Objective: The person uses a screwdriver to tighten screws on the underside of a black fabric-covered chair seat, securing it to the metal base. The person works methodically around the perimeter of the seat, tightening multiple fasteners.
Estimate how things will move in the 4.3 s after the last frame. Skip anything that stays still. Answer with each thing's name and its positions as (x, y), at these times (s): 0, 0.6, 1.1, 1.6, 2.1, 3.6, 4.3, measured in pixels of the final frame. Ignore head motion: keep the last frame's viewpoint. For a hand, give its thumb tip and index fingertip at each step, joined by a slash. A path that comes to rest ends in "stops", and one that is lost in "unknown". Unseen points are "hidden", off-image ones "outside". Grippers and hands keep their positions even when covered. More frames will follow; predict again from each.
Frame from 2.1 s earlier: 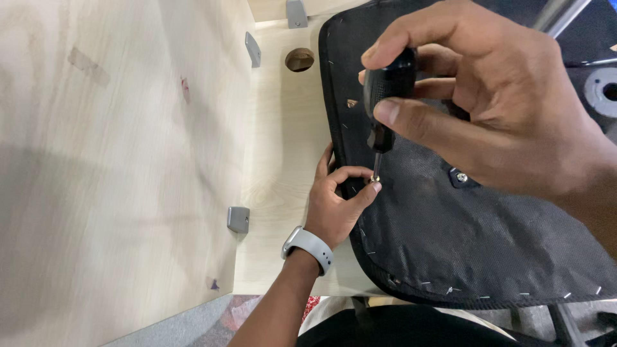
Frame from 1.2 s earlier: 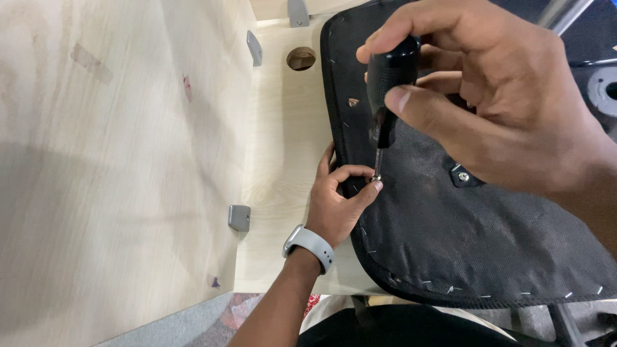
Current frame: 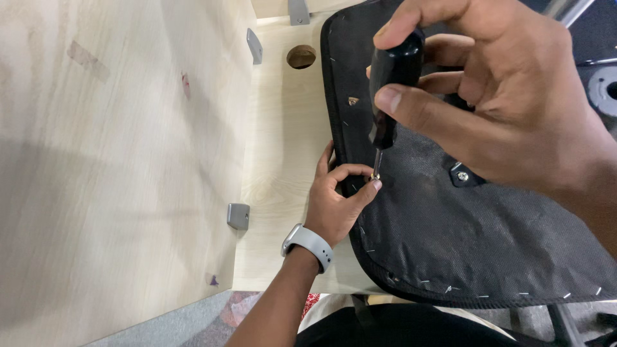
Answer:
right hand: (395, 92)/(387, 39) (393, 103)/(394, 39) (418, 89)/(393, 30) (399, 98)/(377, 50) (418, 80)/(384, 23) (414, 102)/(400, 32) (397, 118)/(390, 43)

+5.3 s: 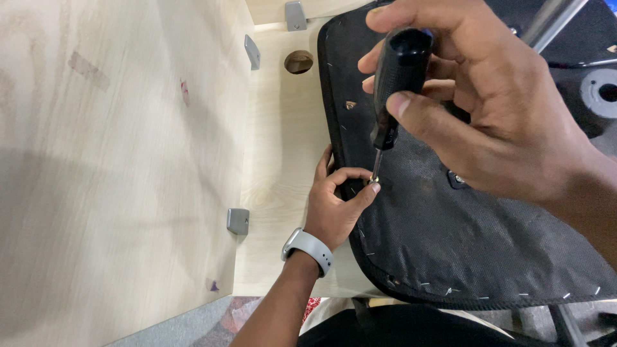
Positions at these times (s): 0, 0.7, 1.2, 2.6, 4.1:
right hand: (405, 96)/(385, 27) (396, 107)/(378, 32) (387, 121)/(389, 37) (409, 87)/(395, 9) (410, 86)/(409, 34)

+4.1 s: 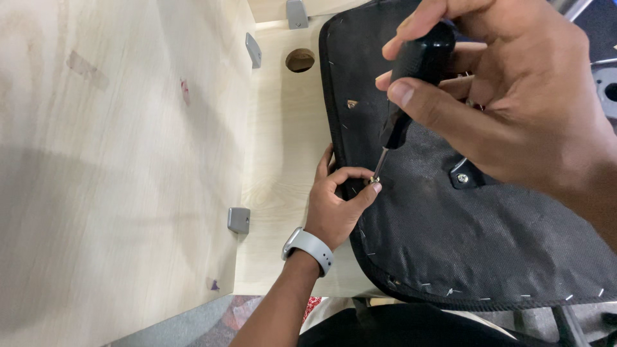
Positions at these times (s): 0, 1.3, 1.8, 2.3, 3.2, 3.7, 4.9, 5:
black-handled screwdriver: (406, 100) (407, 97) (418, 100) (413, 99) (406, 95) (410, 97) (404, 98) (403, 97)
right hand: (412, 85)/(411, 31) (427, 84)/(406, 15) (435, 88)/(419, 11) (403, 101)/(406, 12) (408, 95)/(405, 10) (404, 100)/(414, 23) (417, 90)/(396, 16) (414, 94)/(395, 18)

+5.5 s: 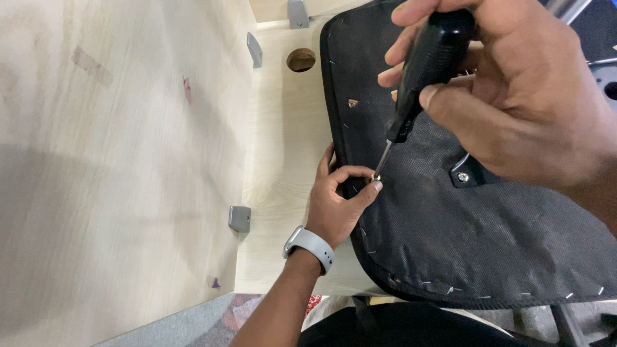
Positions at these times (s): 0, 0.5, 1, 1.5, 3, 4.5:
right hand: (432, 81)/(406, 18) (401, 102)/(404, 13) (430, 85)/(407, 19) (437, 89)/(415, 17) (418, 91)/outside (430, 86)/(422, 13)

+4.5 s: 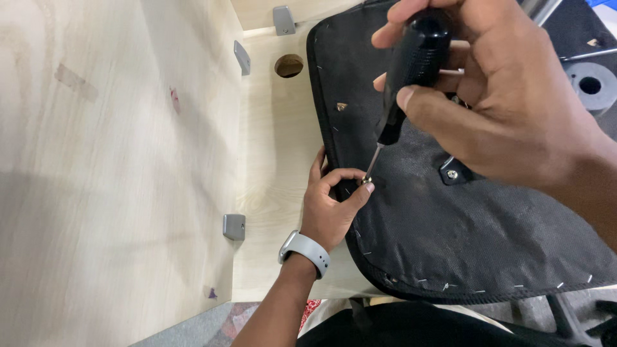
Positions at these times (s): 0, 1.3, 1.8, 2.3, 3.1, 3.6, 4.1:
black-handled screwdriver: (401, 95) (385, 97) (396, 98) (390, 98) (393, 97) (390, 99) (381, 100)
right hand: (412, 90)/(399, 19) (393, 94)/(378, 26) (400, 94)/(396, 40) (403, 89)/(384, 24) (400, 86)/(388, 30) (417, 87)/(384, 39) (385, 99)/(370, 26)

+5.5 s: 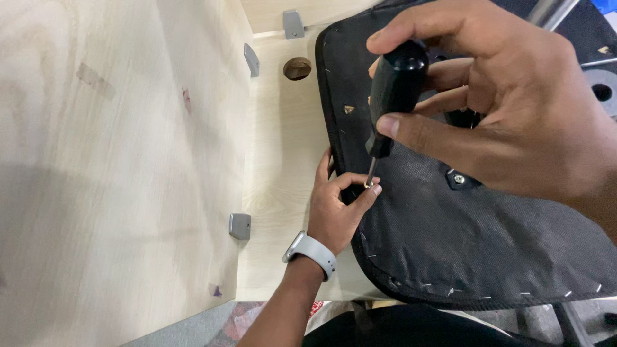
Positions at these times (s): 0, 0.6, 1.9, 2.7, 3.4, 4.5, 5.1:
black-handled screwdriver: (389, 113) (429, 79) (464, 134) (529, 122) outside outside outside
silver bolt: (368, 185) (362, 168) (415, 141) (466, 139) outside outside outside
left hand: (380, 191)/(374, 187) (372, 173)/(369, 167) (410, 150)/(414, 136) (480, 168)/(462, 111) (426, 125)/(439, 99) (413, 118)/(428, 104) (420, 142)/(431, 125)
right hand: (394, 118)/(380, 45) (487, 23)/(464, 22) (424, 148)/(440, 142) (500, 146)/(500, 138) outside outside outside

